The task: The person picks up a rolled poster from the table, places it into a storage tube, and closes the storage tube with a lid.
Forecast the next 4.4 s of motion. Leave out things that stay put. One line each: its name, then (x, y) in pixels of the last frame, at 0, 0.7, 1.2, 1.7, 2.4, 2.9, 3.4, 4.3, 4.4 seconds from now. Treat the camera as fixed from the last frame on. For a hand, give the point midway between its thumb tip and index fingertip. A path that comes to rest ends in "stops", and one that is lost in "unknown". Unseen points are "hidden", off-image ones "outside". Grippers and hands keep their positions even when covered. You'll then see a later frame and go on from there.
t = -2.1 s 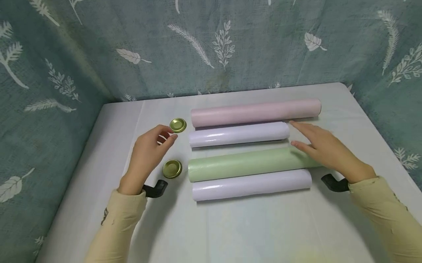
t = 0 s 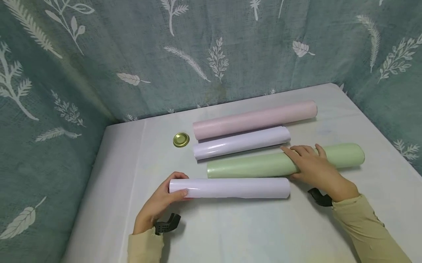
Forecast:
rolled lavender poster: (229, 188) (217, 188) (206, 184) (193, 183) (174, 177) (169, 175) (171, 173) (175, 171) (176, 172)
green storage tube: (286, 163) (294, 158) (299, 154) (302, 153) (307, 152) (308, 154) (307, 156) stops
left hand: (183, 186) (168, 178) (158, 174) (148, 173) (128, 173) (121, 173) (123, 172) (130, 171) (130, 171)
right hand: (280, 164) (283, 159) (292, 155) (295, 154) (298, 155) (298, 156) (297, 158) (294, 159) (293, 159)

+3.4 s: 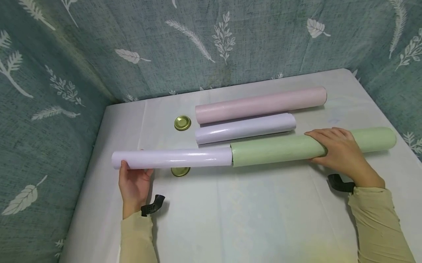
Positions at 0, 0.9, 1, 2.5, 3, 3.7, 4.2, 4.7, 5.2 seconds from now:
rolled lavender poster: (172, 159) (176, 157) (177, 158) (190, 158) (191, 156) (193, 159) (196, 158) stops
left hand: (124, 156) (130, 155) (131, 156) (148, 154) (152, 154) (155, 157) (161, 158) (166, 159) (167, 159)

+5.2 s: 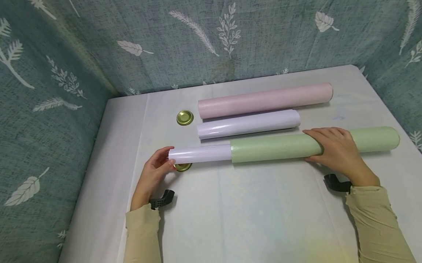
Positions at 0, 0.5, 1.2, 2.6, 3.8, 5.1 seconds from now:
rolled lavender poster: (201, 154) (205, 154) (208, 155) (216, 156) stops
left hand: (169, 154) (175, 153) (183, 156) (196, 157) (199, 158) (200, 160)

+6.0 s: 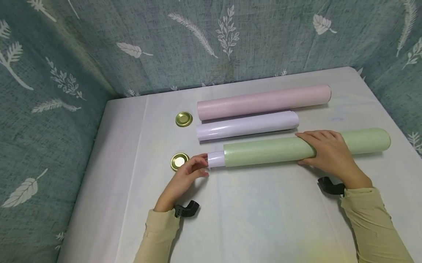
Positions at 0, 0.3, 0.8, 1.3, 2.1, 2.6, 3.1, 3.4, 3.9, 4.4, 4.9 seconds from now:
green storage tube: (307, 148) (306, 148) (304, 147) (303, 148) (301, 149) (299, 150) (297, 150) stops
left hand: (201, 168) (202, 168) (204, 169) (206, 168) (208, 169) (209, 169) (208, 170) (208, 171) (203, 168) (188, 158) (174, 150)

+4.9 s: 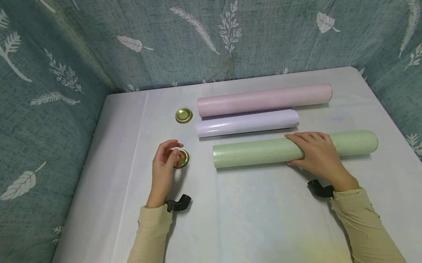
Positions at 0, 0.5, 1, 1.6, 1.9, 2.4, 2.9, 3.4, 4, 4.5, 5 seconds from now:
round gold metal lid: (181, 159) (181, 159) (179, 157) (179, 157) (180, 158) (179, 157) (178, 155) (176, 152) (180, 152) (186, 153) (196, 156)
left hand: (174, 146) (174, 148) (178, 150) (178, 152) (179, 155) (180, 154) (179, 153) (176, 150) (179, 158) (185, 151) (193, 155)

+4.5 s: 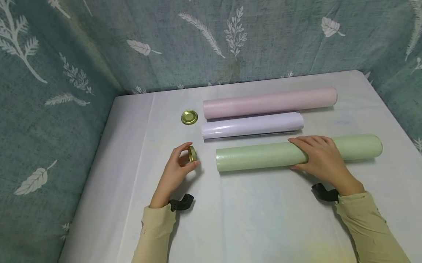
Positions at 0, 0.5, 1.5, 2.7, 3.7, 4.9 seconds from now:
green storage tube: (299, 153) (296, 152) (292, 153) (290, 154) (293, 153) (297, 155)
round gold metal lid: (192, 153) (201, 157) (208, 160) (208, 162) (211, 159) (211, 162)
left hand: (190, 152) (199, 155) (207, 157) (208, 160) (208, 156) (194, 124)
right hand: (285, 155) (283, 155) (280, 155) (278, 157) (280, 154) (279, 108)

